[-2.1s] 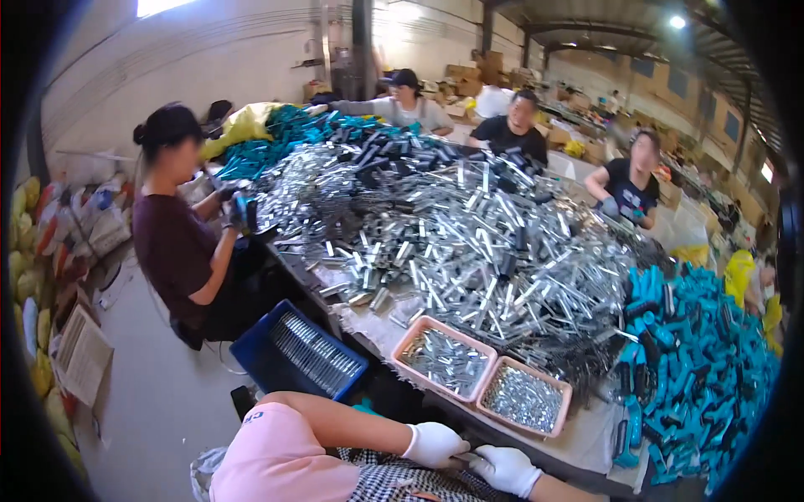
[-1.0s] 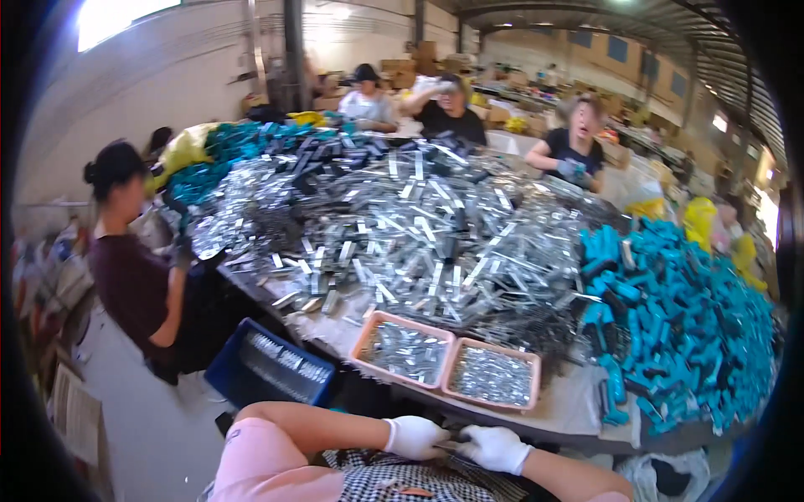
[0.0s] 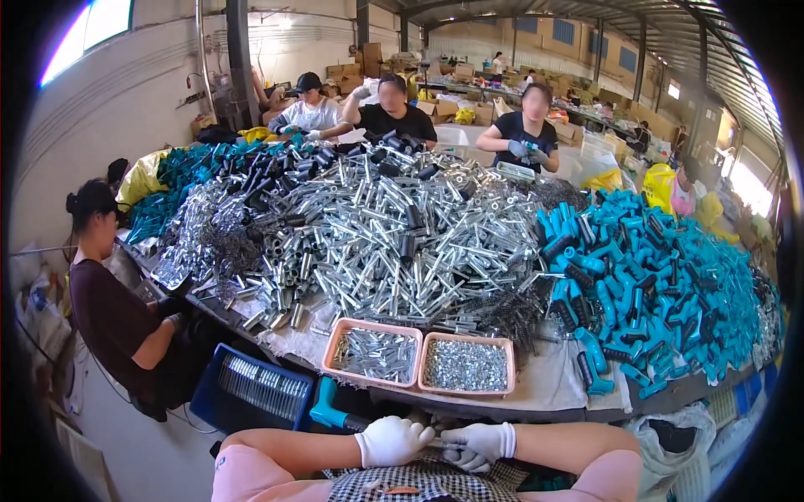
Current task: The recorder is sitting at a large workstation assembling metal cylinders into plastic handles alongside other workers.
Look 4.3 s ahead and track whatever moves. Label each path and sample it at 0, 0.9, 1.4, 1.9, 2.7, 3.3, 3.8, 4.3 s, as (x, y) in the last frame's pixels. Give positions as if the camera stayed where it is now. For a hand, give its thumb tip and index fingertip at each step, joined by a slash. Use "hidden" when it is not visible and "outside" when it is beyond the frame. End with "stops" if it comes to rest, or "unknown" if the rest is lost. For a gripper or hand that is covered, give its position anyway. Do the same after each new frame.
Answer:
teal and black tool with metal barrel: (364, 427) (376, 444) (375, 452) (382, 452) (391, 454) (371, 404) (475, 437) (474, 456)
left hand: (427, 453)/(423, 437) (417, 433)/(430, 425) (428, 444)/(427, 444) (429, 446)/(419, 452) (428, 456)/(424, 449) (329, 370)/(339, 374) (469, 427)/(475, 426) (474, 423)/(481, 422)
right hand: (438, 435)/(451, 457) (437, 421)/(434, 404) (445, 440)/(460, 428) (443, 451)/(447, 433) (438, 457)/(451, 444) (432, 461)/(420, 414) (469, 437)/(464, 440) (465, 436)/(465, 437)

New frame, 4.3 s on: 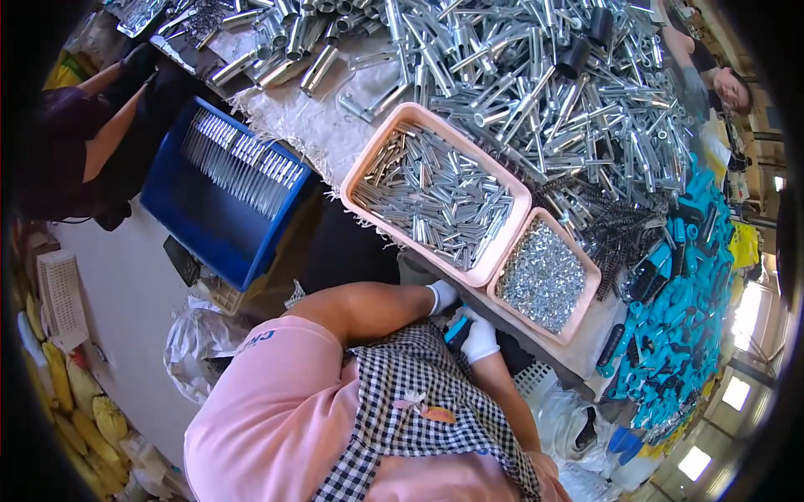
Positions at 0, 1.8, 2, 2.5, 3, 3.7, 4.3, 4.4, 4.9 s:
teal and black tool with metal barrel: (457, 326) (440, 309) (466, 359) (468, 404) hidden hidden hidden hidden hidden
left hand: (475, 285)/(481, 285) (435, 258)/(447, 269) (460, 283)/(466, 295) (542, 351)/(571, 349) (551, 303)/(566, 294) (539, 325)/(546, 312) (456, 246)/(459, 228) (460, 232)/(460, 215) (356, 68)/(342, 59)
right hand: (464, 304)/(462, 303) (460, 364)/(457, 335) (470, 411)/(493, 373) (449, 413)/(452, 409) (464, 373)/(474, 364) (570, 324)/(591, 305) (574, 181)/(595, 166) (579, 178)/(599, 167) (583, 180)/(593, 169)

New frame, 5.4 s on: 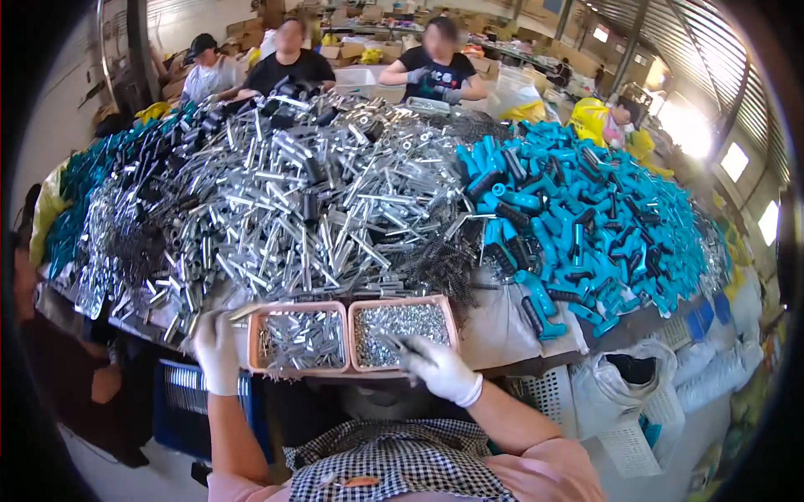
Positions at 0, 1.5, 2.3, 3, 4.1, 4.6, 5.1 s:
metal cylinder sleeve: (242, 311) (447, 381) (430, 371) (402, 406) (382, 399) (377, 405) (373, 403)
slim metal tube: (400, 345) (424, 367) (402, 356) hidden hidden hidden hidden
left hand: (221, 317)/(224, 313) (332, 308)/(306, 296) (290, 264)/(302, 260) (394, 420)/(382, 407) (242, 399)/(244, 401) (226, 393)/(229, 394) (232, 384)/(227, 380)
right hand: (403, 355)/(393, 350) (444, 391)/(440, 372) (423, 379)/(418, 362) (398, 425)/(390, 381) (392, 411)/(384, 393) (380, 421)/(377, 401) (374, 419)/(376, 395)

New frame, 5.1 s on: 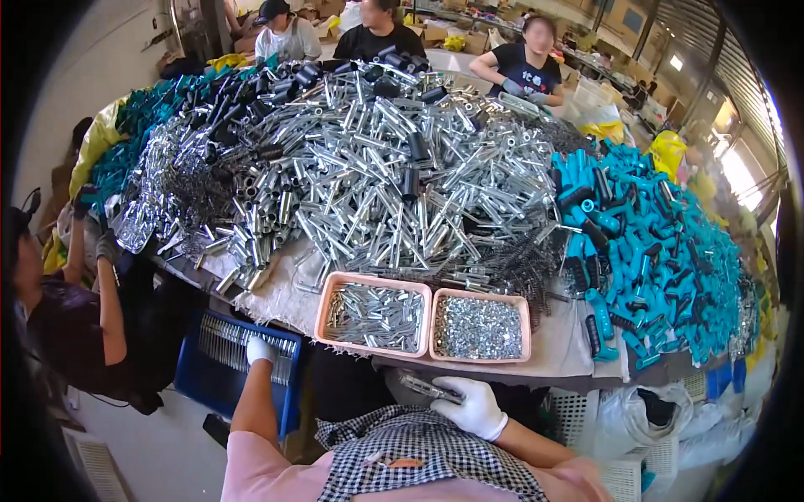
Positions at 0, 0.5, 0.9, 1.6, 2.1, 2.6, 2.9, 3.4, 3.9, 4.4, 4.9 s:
metal cylinder sleeve: (433, 390) (452, 388) (471, 393) (495, 389) (542, 361) (551, 343) (553, 342) (538, 368) (483, 407) hidden hidden
thin metal firing rod: hidden (357, 355) (436, 376) hidden hidden hidden hidden hidden hidden hidden hidden
teal plastic handle: hidden hidden hidden hidden hidden (573, 215) (576, 230) (516, 337) (449, 404) (436, 402) (436, 366)
left hand: (265, 343)/(261, 339) (343, 340)/(339, 333) (425, 366)/(431, 367) (468, 371)/(472, 370) (549, 315)/(558, 298) (569, 228)/(560, 220) (562, 232)/(559, 223) (494, 340)/(511, 320) (429, 418)/(436, 395) (415, 416)/(428, 393) (369, 310)/(369, 295)
right hand: (432, 406)/(437, 383) (455, 403)/(463, 383) (469, 406)/(480, 388) (490, 404)/(503, 381) (535, 373)/(544, 359) (546, 356)/(550, 345) (547, 354)/(552, 343) (525, 376)/(530, 361) (463, 426)/(463, 400) (436, 425)/(436, 397) (441, 386)/(441, 362)

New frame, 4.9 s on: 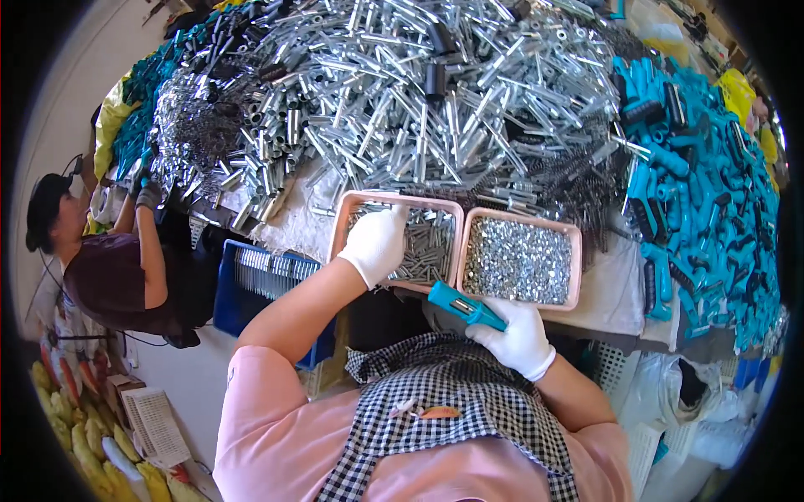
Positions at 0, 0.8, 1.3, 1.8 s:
teal plastic handle: (465, 307) (485, 346) (496, 351) (485, 362)
left hand: (398, 233)/(399, 216) (464, 354)/(458, 341) (481, 352)/(474, 339) (477, 377)/(476, 339)
right hand: (468, 334)/(472, 303) (470, 361)/(486, 335) (480, 367)/(495, 345) (485, 381)/(498, 353)

